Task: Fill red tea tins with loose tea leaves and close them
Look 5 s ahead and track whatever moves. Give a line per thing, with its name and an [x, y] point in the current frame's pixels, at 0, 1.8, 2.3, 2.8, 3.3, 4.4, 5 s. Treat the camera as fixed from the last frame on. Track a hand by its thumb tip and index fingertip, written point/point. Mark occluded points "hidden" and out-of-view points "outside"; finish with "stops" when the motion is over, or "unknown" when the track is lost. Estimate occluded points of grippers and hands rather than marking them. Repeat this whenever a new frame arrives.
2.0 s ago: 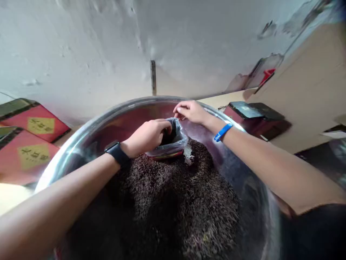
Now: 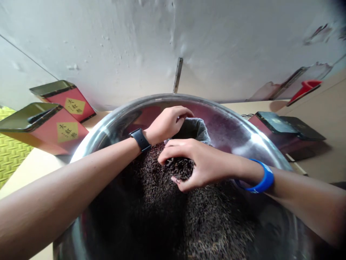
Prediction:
red tea tin with plastic liner: [190, 133] hidden [183, 139] [184, 137] [185, 136] [189, 138] [187, 140]
handful of dark tea leaves: [181, 168] [197, 139] [192, 125] hidden hidden hidden hidden
right hand: [176, 181]/[159, 166] [177, 144]/[188, 149] [184, 127]/[184, 122] [180, 133]/[181, 129] [166, 180]/[168, 176] [171, 186]/[168, 188] [190, 122]/[187, 120]

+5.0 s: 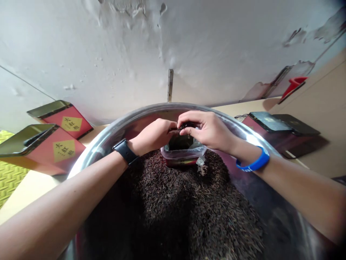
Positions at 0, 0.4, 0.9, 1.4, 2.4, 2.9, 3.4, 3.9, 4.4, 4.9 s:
left hand: [176, 133]/[176, 137] [174, 124]/[176, 129] [156, 168]/[159, 161] unknown
right hand: [182, 132]/[179, 130] [183, 127]/[180, 125] [181, 130]/[179, 128] [187, 125]/[181, 127] [175, 193]/[166, 184] [176, 207]/[166, 201] [169, 188]/[158, 197] [182, 142]/[168, 128] [183, 144]/[174, 148] [176, 145]/[174, 145]

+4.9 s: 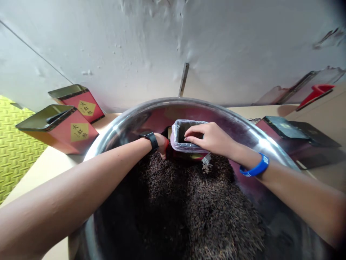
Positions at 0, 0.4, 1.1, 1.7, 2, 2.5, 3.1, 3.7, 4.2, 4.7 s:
red tea tin with plastic liner: [189, 142] [189, 142] [193, 142] [194, 143] [194, 143] [194, 143] [197, 141] stops
handful of dark tea leaves: hidden hidden hidden hidden hidden hidden hidden [179, 185] [198, 127] hidden
right hand: [188, 138]/[186, 139] [187, 138]/[187, 139] [196, 127]/[197, 126] [201, 123]/[201, 123] [201, 123]/[198, 125] [199, 123]/[197, 124] [187, 239]/[168, 194] [173, 195]/[176, 186] [192, 129]/[191, 125] [200, 253]/[177, 205]

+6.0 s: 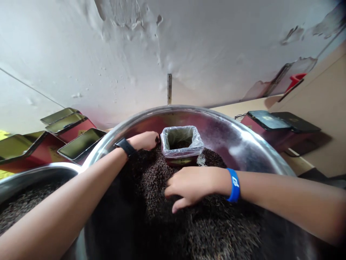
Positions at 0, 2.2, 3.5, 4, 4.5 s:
left hand: [157, 139]/[159, 140] [160, 122]/[161, 122] unknown
right hand: [172, 213]/[172, 199] [178, 247]/[153, 210] [173, 142]/[173, 144] [194, 246]/[172, 210] [206, 257]/[189, 226]

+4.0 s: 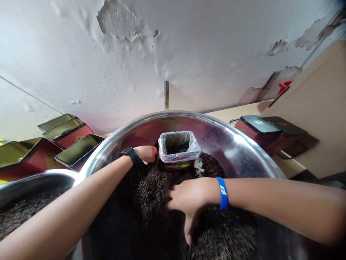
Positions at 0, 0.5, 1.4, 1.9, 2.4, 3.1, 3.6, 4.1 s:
right hand: [192, 252]/[170, 215] outside/[187, 232] [170, 149]/[171, 146] [169, 259]/[155, 226] outside/[159, 249] [172, 144]/[170, 141] [154, 223]/[154, 215] outside/[152, 245]

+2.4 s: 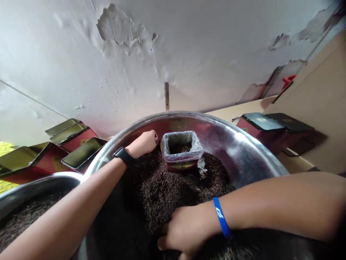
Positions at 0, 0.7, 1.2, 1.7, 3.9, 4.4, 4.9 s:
handful of dark tea leaves: hidden [176, 142] hidden hidden [161, 223] [175, 142] hidden
left hand: [156, 141]/[157, 142] [160, 142]/[163, 138] unknown
right hand: outside/[162, 250] [172, 145]/[171, 142] [156, 223]/[156, 215] outside/[156, 245] [162, 238]/[162, 223] [169, 144]/[168, 139] [169, 138]/[169, 144]

